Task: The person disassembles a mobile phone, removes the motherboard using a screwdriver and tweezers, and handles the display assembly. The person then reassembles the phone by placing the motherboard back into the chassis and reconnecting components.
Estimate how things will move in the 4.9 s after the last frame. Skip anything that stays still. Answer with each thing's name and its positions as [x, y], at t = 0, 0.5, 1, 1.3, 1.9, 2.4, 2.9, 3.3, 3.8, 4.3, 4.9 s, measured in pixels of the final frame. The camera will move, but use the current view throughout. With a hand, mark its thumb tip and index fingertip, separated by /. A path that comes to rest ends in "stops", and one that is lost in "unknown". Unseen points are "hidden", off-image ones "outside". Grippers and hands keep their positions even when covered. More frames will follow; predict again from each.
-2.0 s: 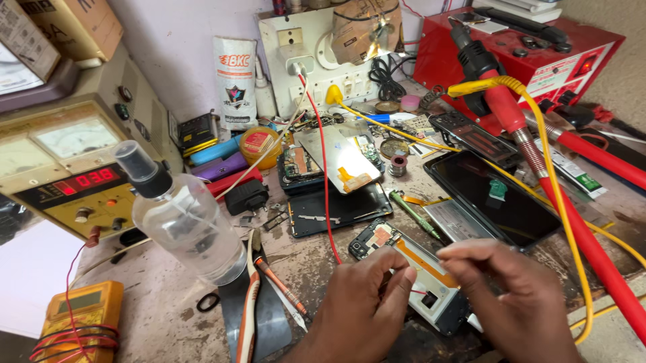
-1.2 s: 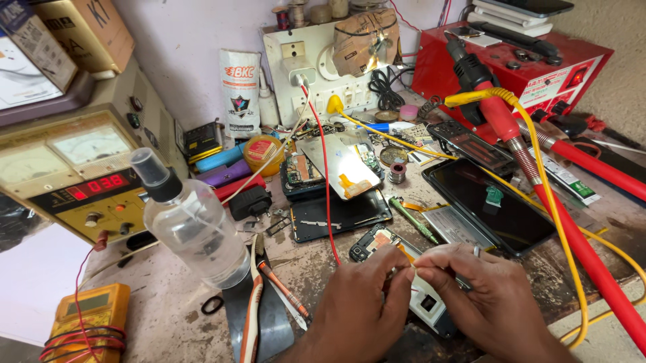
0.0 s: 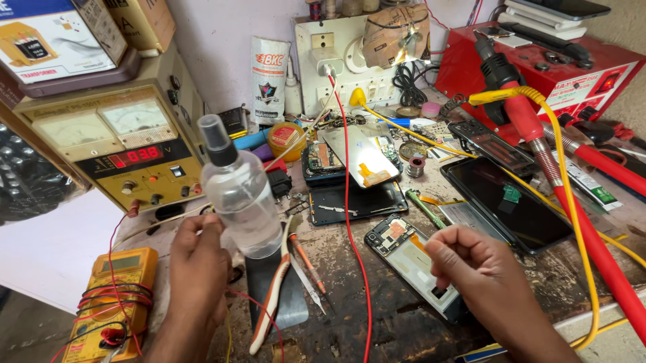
opened phone chassis with orange flex cable: [416, 264] [416, 264] [416, 264] [426, 262] [424, 268] [435, 261] [427, 270] [436, 257] [433, 252] [436, 252] [437, 256]
black motherboard cover: [381, 235] [381, 235] [381, 235] [381, 235] [381, 235] [390, 225] [390, 231] [409, 217] [409, 217] [414, 214] [410, 225]
thin red wire: [257, 305] [226, 272] [224, 248] [218, 235] stops
thin yellow wire: [229, 333] [175, 320] [165, 327] [188, 243] stops
left hand: [213, 218]/[219, 223] [156, 203]/[147, 211] [153, 181]/[147, 175] [165, 158]/[165, 153] [380, 293]/[373, 281] [395, 240]/[372, 205] [406, 244]/[407, 226] [422, 265]/[410, 218] [420, 268]/[409, 222] [420, 267]/[417, 225] [409, 229]/[416, 222]
right hand: [434, 246]/[430, 253] [355, 289]/[362, 272] [412, 268]/[419, 254] [435, 272]/[445, 260] [434, 326]/[456, 267] [444, 314]/[482, 266] [497, 314]/[482, 278] [486, 302]/[477, 266] [459, 303]/[467, 257] [461, 303]/[465, 257] [491, 303]/[474, 273]

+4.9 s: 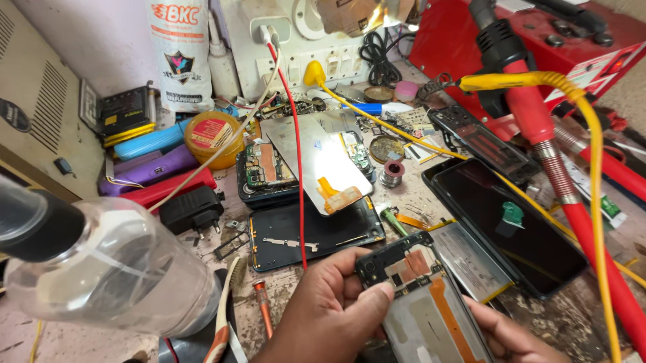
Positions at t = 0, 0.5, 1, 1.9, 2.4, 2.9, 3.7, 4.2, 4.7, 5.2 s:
opened phone chassis with orange flex cable: [424, 311] [424, 313] [402, 287] [409, 344] [415, 353] [405, 343] [400, 348] [396, 347] [403, 355] [403, 352]
green precision screwdriver: [396, 224] [396, 224] [396, 224] [396, 224] [397, 219] [394, 231] [388, 239] [383, 248] [391, 244] [388, 243]
black motherboard cover: [385, 259] [393, 271] [362, 224] [355, 278] [351, 314] stops
left hand: [390, 289]/[397, 272] [391, 297]/[399, 271] [357, 252]/[361, 219] [384, 311]/[371, 267] [348, 276]/[355, 258] [350, 289]/[348, 263] [349, 290]/[356, 263] [350, 287]/[341, 218] [350, 294]/[369, 266] [351, 292]/[370, 269]
right hand: [482, 348]/[455, 299] [462, 313]/[450, 277] [458, 309]/[453, 270] [438, 325]/[436, 301] [407, 241]/[407, 214] [390, 237]/[404, 189] [365, 268]/[401, 211] [371, 276]/[388, 229] [381, 270]/[396, 226] [376, 274]/[395, 219]

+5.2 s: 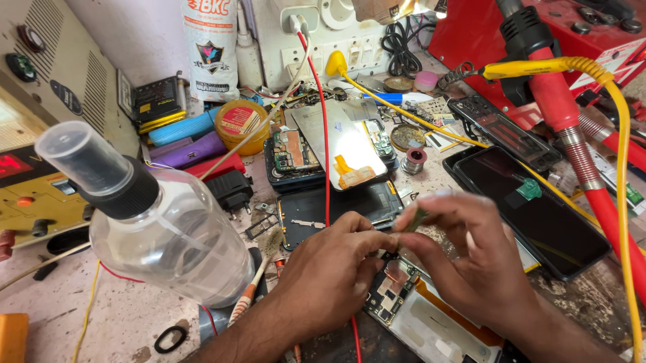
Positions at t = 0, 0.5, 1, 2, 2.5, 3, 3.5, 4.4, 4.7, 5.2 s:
opened phone chassis with orange flex cable: [428, 321] [432, 324] [424, 326] [415, 335] [412, 335] [413, 336] [418, 331] [428, 330] [431, 333] [425, 326]
green precision screwdriver: [413, 223] [432, 210] [420, 218] [397, 250] [391, 248] [395, 237] [422, 218] [432, 213] [421, 220] [430, 207]
black motherboard cover: [381, 284] [381, 284] [381, 284] [381, 284] [381, 284] [381, 284] [369, 295] hidden hidden hidden
left hand: [377, 266]/[395, 246] [382, 260]/[395, 249] [360, 229]/[362, 222] [368, 292]/[375, 269] [368, 290]/[376, 272] [366, 282]/[364, 276] [376, 273]/[372, 263] [387, 267]/[371, 273] [388, 273]/[367, 273] [373, 229]/[370, 228]
right hand: [403, 248]/[424, 195] [429, 232]/[461, 175] [412, 241]/[450, 180] [386, 276]/[418, 216] [395, 278]/[422, 218] [385, 271]/[413, 199] [417, 233]/[466, 176] [419, 226]/[452, 157] [408, 237]/[440, 166] [413, 225]/[449, 158]

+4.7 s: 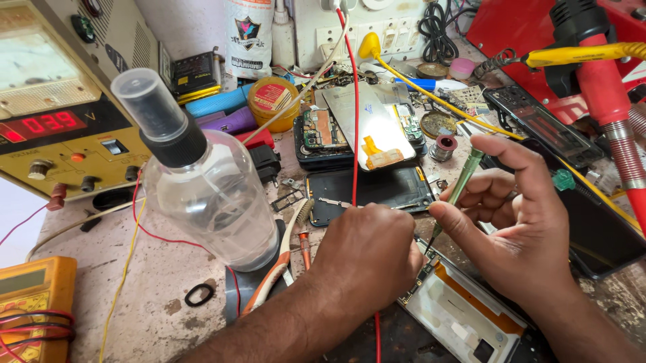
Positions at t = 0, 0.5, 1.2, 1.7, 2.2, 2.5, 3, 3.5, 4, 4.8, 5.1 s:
opened phone chassis with orange flex cable: [454, 308] [448, 300] [448, 300] [459, 303] [445, 300] [448, 303] [447, 283] stops
green precision screwdriver: [456, 194] [466, 182] [495, 178] [522, 215] [469, 245] [471, 249] hidden hidden hidden hidden hidden
left hand: [414, 248]/[392, 248] [403, 203]/[399, 204] [370, 199]/[386, 187] [407, 249]/[403, 231] [387, 251]/[375, 254] [398, 268]/[386, 251] [430, 254]/[427, 213] [434, 269]/[432, 224] [435, 267]/[433, 218] [437, 268]/[439, 216] [438, 267]/[438, 215]
right hand: [437, 214]/[478, 144] [443, 203]/[487, 138] [482, 176]/[531, 132] [515, 214]/[555, 208] [484, 282]/[489, 268] [456, 350]/[485, 282] [477, 303]/[497, 254] [489, 299]/[493, 251] [477, 275]/[481, 259] [488, 279]/[496, 260] [499, 275]/[492, 236]

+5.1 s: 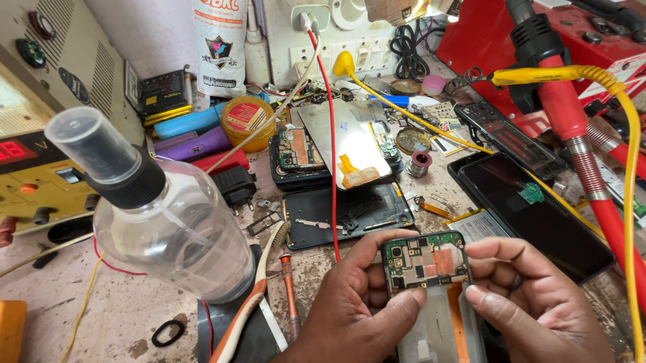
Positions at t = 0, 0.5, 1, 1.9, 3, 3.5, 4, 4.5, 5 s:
opened phone chassis with orange flex cable: [434, 308] [438, 303] [439, 305] [425, 283] [427, 286] [423, 298] [436, 312] [437, 316] [431, 317]
left hand: [419, 297]/[417, 240] [411, 301]/[420, 241] [411, 299]/[417, 242] [392, 266]/[384, 214] [403, 272]/[413, 234] [409, 283]/[403, 242] [429, 307]/[404, 246] [424, 299]/[403, 249] [421, 287]/[409, 246]
right hand: [481, 296]/[472, 255] [485, 297]/[481, 254] [488, 297]/[479, 253] [487, 355]/[459, 270] [459, 280]/[471, 237] [434, 262]/[437, 236] [444, 269]/[417, 225] [457, 239]/[433, 225] [445, 281]/[428, 230]

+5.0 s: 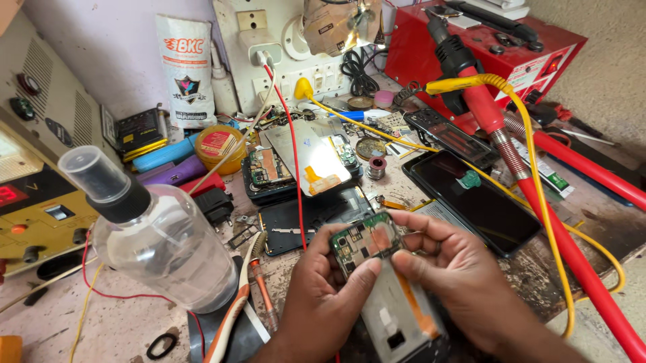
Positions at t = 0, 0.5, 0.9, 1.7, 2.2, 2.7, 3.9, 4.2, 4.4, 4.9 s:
metal tweezers: hidden hidden [488, 267] [481, 181] [492, 181] [504, 197] [482, 182] [457, 190] [464, 188] [508, 215]
left hand: [377, 263]/[366, 233] [361, 249]/[358, 231] [376, 269]/[364, 229] [383, 268]/[374, 226] [382, 267]/[374, 225] [383, 270]/[377, 229] stops
right hand: [398, 257]/[383, 219] [471, 275]/[474, 261] [511, 273]/[492, 260] [456, 185]/[443, 176] [445, 192]/[444, 179] [457, 215]/[459, 191] [442, 234]/[440, 216] [439, 226]/[429, 210] [440, 231]/[432, 215] [460, 250]/[461, 228]

